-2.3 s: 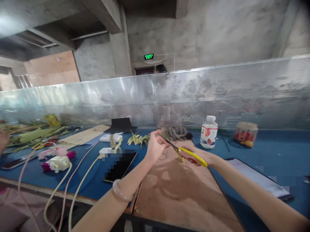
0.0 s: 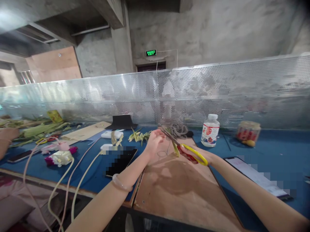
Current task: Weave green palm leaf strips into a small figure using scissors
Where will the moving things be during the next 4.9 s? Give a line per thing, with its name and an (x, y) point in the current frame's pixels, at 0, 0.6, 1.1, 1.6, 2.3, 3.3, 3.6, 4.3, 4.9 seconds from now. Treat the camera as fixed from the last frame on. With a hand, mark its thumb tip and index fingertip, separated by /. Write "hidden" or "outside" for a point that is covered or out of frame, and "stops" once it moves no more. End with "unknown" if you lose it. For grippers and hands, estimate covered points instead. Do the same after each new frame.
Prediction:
scissors with red and yellow handles: (184, 148) (196, 138) (187, 141) (192, 139) (191, 140) (191, 141) (191, 141) (191, 142) (188, 143)
green palm leaf piece: (173, 143) (168, 143) (175, 144) (171, 129) (171, 129) (170, 130) (170, 130) (171, 131) (170, 134)
left hand: (165, 138)/(162, 132) (172, 139)/(174, 137) (169, 142)/(175, 142) (169, 135)/(168, 134) (177, 146)/(180, 150) (180, 149)/(175, 143) (178, 145)/(180, 148) (176, 146)/(177, 146) (173, 146)/(172, 147)
right hand: (181, 146)/(183, 154) (193, 132)/(191, 147) (179, 145)/(180, 147) (178, 143)/(183, 143) (178, 142)/(184, 143) (177, 143)/(182, 145) (178, 143)/(182, 145) (177, 143)/(182, 145) (177, 146)/(181, 147)

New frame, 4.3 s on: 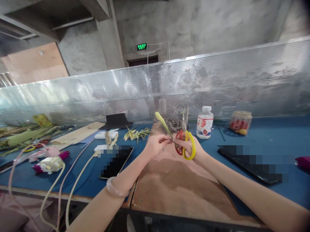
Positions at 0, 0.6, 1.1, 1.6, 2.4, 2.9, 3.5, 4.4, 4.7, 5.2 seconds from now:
scissors with red and yellow handles: (186, 136) (183, 137) (185, 136) (189, 143) (183, 146) (183, 145) (182, 145) stops
green palm leaf piece: (165, 127) (164, 130) (164, 135) (150, 126) (153, 128) (155, 127) stops
left hand: (171, 141)/(172, 141) (168, 142)/(167, 143) (167, 140)/(166, 141) (154, 130)/(150, 130) (159, 134)/(156, 134) (163, 137)/(161, 135) (166, 139)/(163, 138) stops
right hand: (172, 139)/(177, 140) (171, 142)/(177, 142) (176, 135)/(179, 140) (179, 143)/(186, 145) (176, 149)/(182, 147) (175, 148)/(182, 147) (174, 149)/(182, 147) (174, 148)/(180, 149) stops

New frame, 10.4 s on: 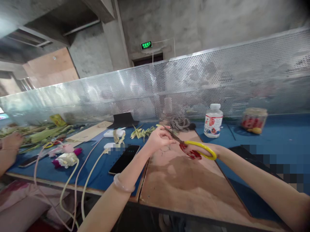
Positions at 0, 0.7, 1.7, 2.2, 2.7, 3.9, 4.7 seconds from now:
scissors with red and yellow handles: (189, 145) (188, 145) (208, 135) (212, 133) (206, 144) (213, 145) (213, 145)
green palm leaf piece: (164, 128) (164, 129) (170, 140) (172, 145) (172, 145) (172, 145) (176, 128)
left hand: (176, 142)/(172, 140) (177, 142)/(172, 140) (175, 149)/(170, 145) outside outside (153, 172)/(154, 171) (179, 134)/(181, 133)
right hand: (185, 152)/(189, 153) (184, 152)/(188, 154) (201, 135)/(201, 141) (199, 131)/(201, 138) (198, 140)/(204, 140) (183, 149)/(183, 150) (182, 137)/(180, 135)

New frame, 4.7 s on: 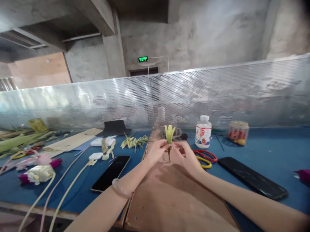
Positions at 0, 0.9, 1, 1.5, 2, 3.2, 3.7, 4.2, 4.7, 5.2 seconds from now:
green palm leaf piece: (169, 139) (173, 145) (174, 145) (177, 145) (179, 145) (178, 147) (176, 147) (173, 144) (175, 147) (167, 147)
left hand: (172, 144)/(173, 144) (173, 142)/(177, 144) (174, 144)/(179, 145) (177, 148)/(180, 147) (178, 145)/(179, 148) (179, 147)/(179, 149) (177, 145)/(177, 149) (172, 143)/(172, 147) (172, 142)/(172, 147) (167, 145)/(167, 148)
right hand: (174, 148)/(173, 145) (183, 143)/(184, 146) (183, 143)/(183, 145) (179, 145)/(179, 147) (180, 144)/(182, 148) (181, 144)/(179, 147) (178, 147)/(177, 148) (176, 145)/(177, 147) (178, 143)/(179, 147) (175, 159)/(169, 156)

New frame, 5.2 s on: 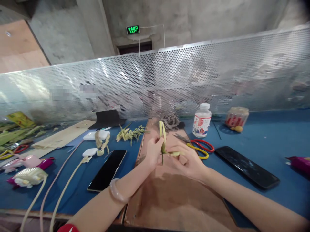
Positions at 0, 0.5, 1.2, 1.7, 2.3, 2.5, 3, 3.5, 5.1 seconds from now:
green palm leaf piece: (164, 144) (169, 143) (172, 140) (172, 142) (172, 143) (173, 143) (173, 146) (173, 141) (170, 145)
left hand: (164, 140)/(163, 143) (170, 139)/(169, 141) (171, 139)/(172, 141) (173, 141)/(174, 141) (172, 141)/(174, 140) (173, 142)/(173, 142) (177, 149)/(176, 143) (173, 144)/(171, 142) (176, 149)/(175, 143)
right hand: (173, 159)/(166, 155) (170, 154)/(171, 155) (173, 143)/(171, 147) (173, 144)/(172, 149) (172, 146)/(171, 151) (173, 147)/(171, 151) (174, 146)/(170, 148) (171, 150)/(168, 150) (172, 150)/(169, 147)

